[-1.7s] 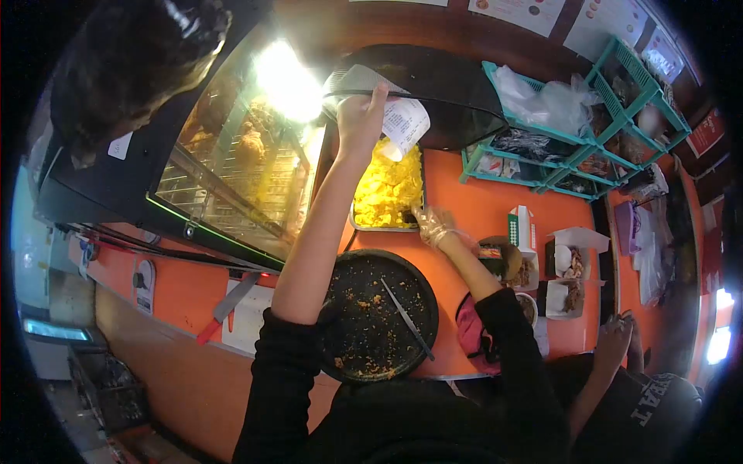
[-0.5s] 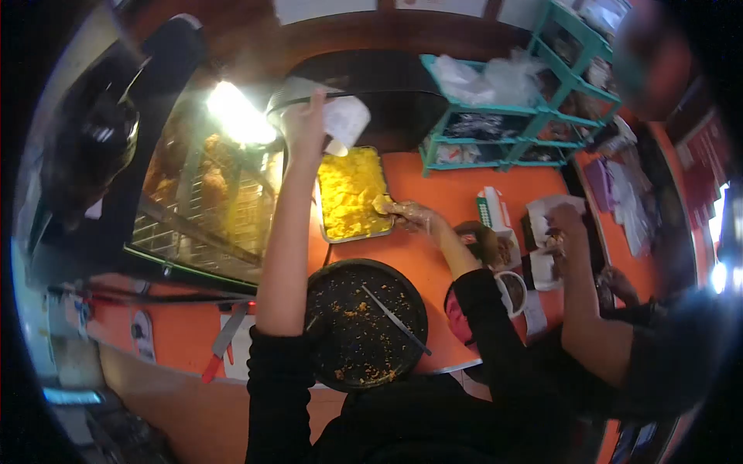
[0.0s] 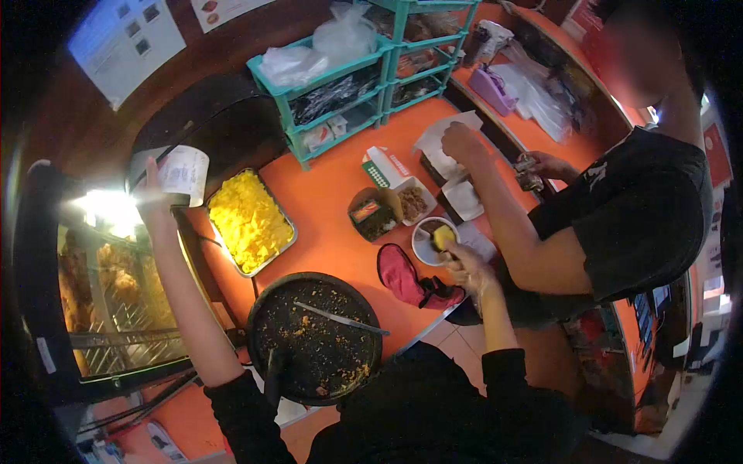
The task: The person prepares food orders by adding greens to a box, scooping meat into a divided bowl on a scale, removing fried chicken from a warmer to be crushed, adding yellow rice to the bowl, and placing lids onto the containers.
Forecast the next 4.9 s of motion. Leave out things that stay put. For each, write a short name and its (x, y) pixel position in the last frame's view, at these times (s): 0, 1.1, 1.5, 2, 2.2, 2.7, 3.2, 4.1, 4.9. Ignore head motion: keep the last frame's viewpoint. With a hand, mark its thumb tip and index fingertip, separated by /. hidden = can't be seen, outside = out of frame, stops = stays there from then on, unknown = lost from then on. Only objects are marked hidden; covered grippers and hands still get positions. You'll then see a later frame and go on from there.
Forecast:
black mesh food cover: (215, 133) (212, 133) (195, 138) (187, 143) (188, 143) (190, 145) (187, 146) (204, 130) (204, 131)
small black scoop: (443, 239) (437, 200) (261, 240) (273, 244) (274, 244) (271, 248) (270, 226) (394, 142) (431, 151)
left hand: (152, 157)/(167, 162) (149, 164)/(152, 170) (147, 149)/(161, 156) (147, 151)/(160, 162) (147, 148)/(162, 158) (149, 148)/(163, 155) (147, 148)/(161, 154) (147, 148)/(161, 161) (144, 152)/(157, 155)
right hand: (450, 249)/(444, 253) (447, 211)/(440, 204) (277, 245)/(265, 233) (288, 237)/(270, 235) (286, 239)/(276, 237) (272, 260)/(272, 237) (264, 236)/(273, 225) (395, 144)/(394, 162) (436, 146)/(432, 156)

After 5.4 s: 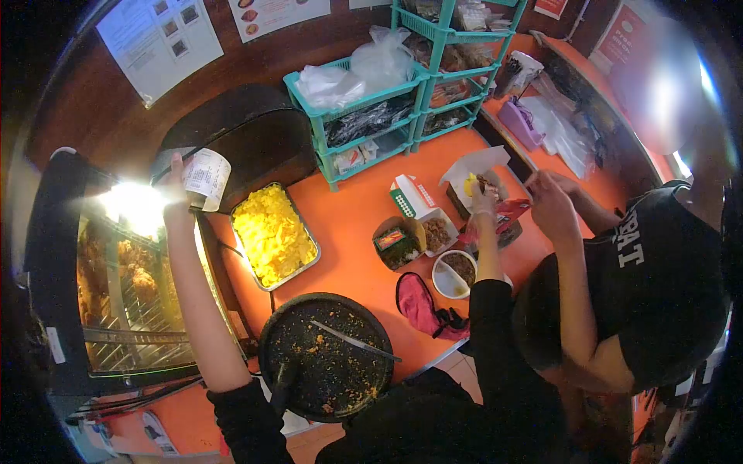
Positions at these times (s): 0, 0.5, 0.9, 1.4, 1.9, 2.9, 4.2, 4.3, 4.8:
small black scoop: (475, 186) (479, 191) (366, 205) (294, 251) (290, 238) (297, 253) (297, 245) (300, 250) (450, 289)
right hand: (471, 182)/(479, 184) (478, 197)/(485, 194) (386, 207)/(383, 209) (314, 254)/(298, 244) (304, 243)/(298, 231) (303, 262)/(301, 245) (299, 241)/(310, 252) (304, 247)/(311, 262) (454, 287)/(444, 300)

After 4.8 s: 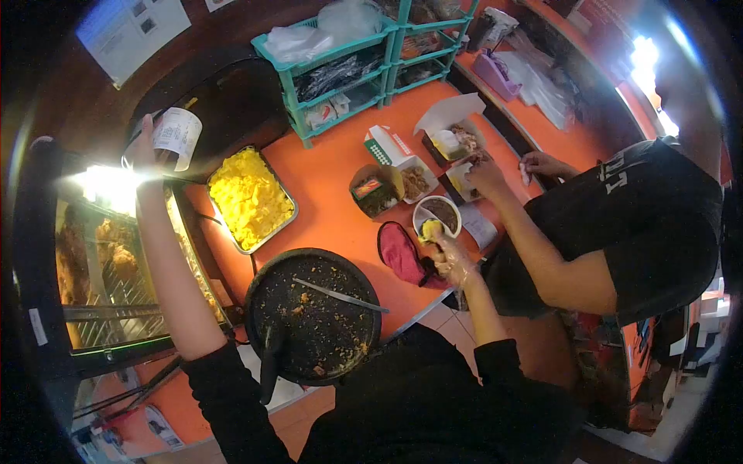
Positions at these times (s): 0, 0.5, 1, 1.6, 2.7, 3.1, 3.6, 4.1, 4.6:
black mesh food cover: (215, 107) (212, 107) (215, 107) (214, 113) (258, 202) (261, 207) (256, 202) stops
long white paper receipt: (178, 135) (176, 136) (177, 136) (178, 141) (293, 283) (304, 285) (300, 277) (368, 327) (378, 241)
small black scoop: (432, 231) (429, 220) (433, 231) (440, 222) (284, 209) stops
left hand: (148, 117)/(153, 126) (147, 117)/(158, 124) (144, 117)/(154, 124) (143, 125)/(156, 129) (260, 276)/(265, 270) (277, 283)/(280, 277) (280, 279)/(282, 276) (371, 319)/(372, 302) (374, 245)/(356, 219)
right hand: (436, 230)/(427, 245) (429, 234)/(438, 210) (441, 239)/(443, 224) (446, 234)/(449, 228) (308, 199)/(299, 193) (321, 222)/(312, 213) (330, 192)/(322, 200) (381, 234)/(377, 233) (446, 245)/(439, 249)

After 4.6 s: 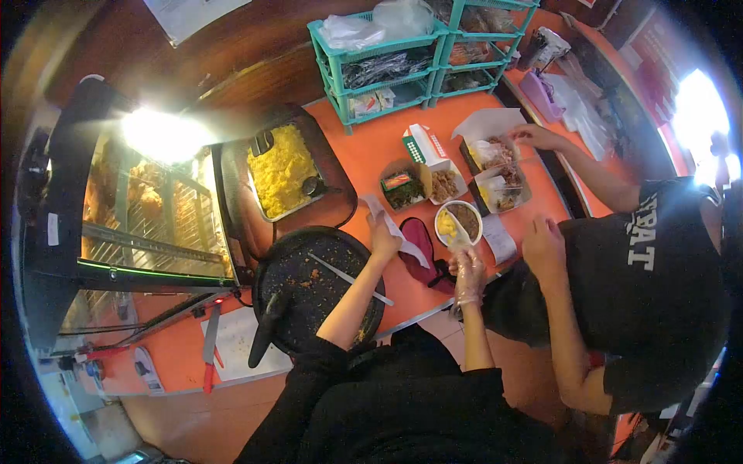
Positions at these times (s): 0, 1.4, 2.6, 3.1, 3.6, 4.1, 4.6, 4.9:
small packet of greens: hidden hidden hidden hidden (408, 163) (373, 282) (429, 267) (454, 236)
left hand: (393, 237)/(380, 208) (282, 306)/(297, 268) (323, 294)/(311, 317) (316, 299)/(315, 330) (351, 248)/(365, 256) (368, 278)/(375, 271) (420, 261)/(422, 258) (443, 229)/(446, 216)
right hand: (461, 249)/(453, 252) (261, 246)/(268, 199) (454, 84)/(459, 86) (467, 100)/(473, 98) (424, 169)/(426, 163) (381, 282)/(383, 275) (444, 266)/(452, 263) (465, 239)/(470, 237)

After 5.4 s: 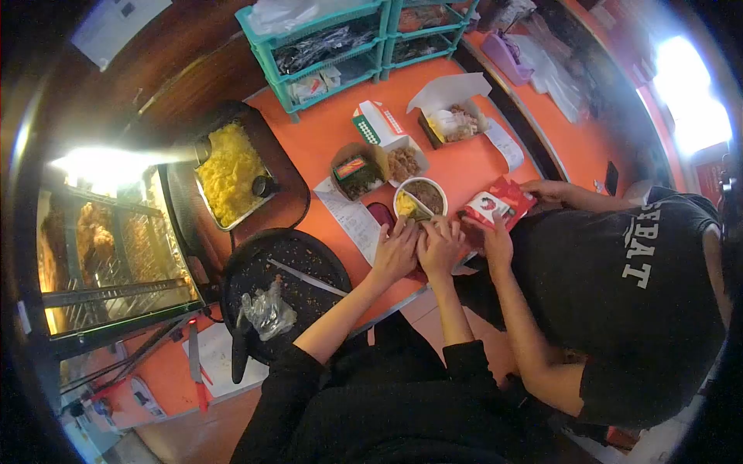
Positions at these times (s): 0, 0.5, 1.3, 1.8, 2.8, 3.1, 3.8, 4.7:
left hand: (414, 247)/(417, 225) (415, 248)/(420, 221) (323, 75)/(322, 61) outside outside outside outside outside
right hand: (428, 230)/(428, 223) (394, 58)/(397, 61) outside outside outside outside outside outside

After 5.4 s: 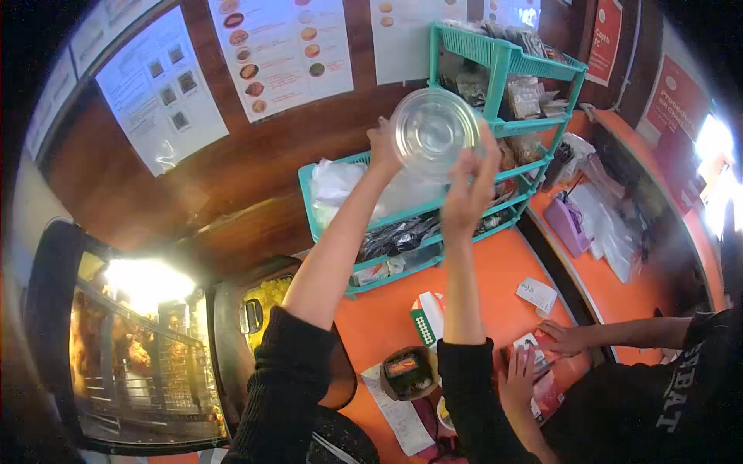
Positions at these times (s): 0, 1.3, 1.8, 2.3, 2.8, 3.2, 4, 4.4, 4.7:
clear round plastic lid: (434, 131) (405, 384) (430, 403) (538, 370) (491, 412) (461, 408) (474, 417) stops
clear round plastic lid: hidden hidden (414, 374) (419, 165) hidden hidden hidden hidden hidden
clear plastic bag of lids: (409, 183) (400, 205) (400, 205) (432, 177) (439, 202) stops
left hand: (410, 133)/(400, 123) (397, 419)/(384, 364) (391, 377)/(386, 371) (422, 174)/(424, 160) (485, 377)/(482, 375) (445, 410)/(443, 404) (483, 430)/(481, 401) (468, 436)/(489, 406) (465, 437)/(494, 414)
right hand: (473, 153)/(486, 130) (402, 396)/(405, 400) (439, 395)/(442, 406) (577, 384)/(570, 394) (510, 398)/(507, 397) (479, 380)/(483, 378) (486, 390)/(488, 388) (468, 436)/(490, 418) (469, 437)/(493, 421)

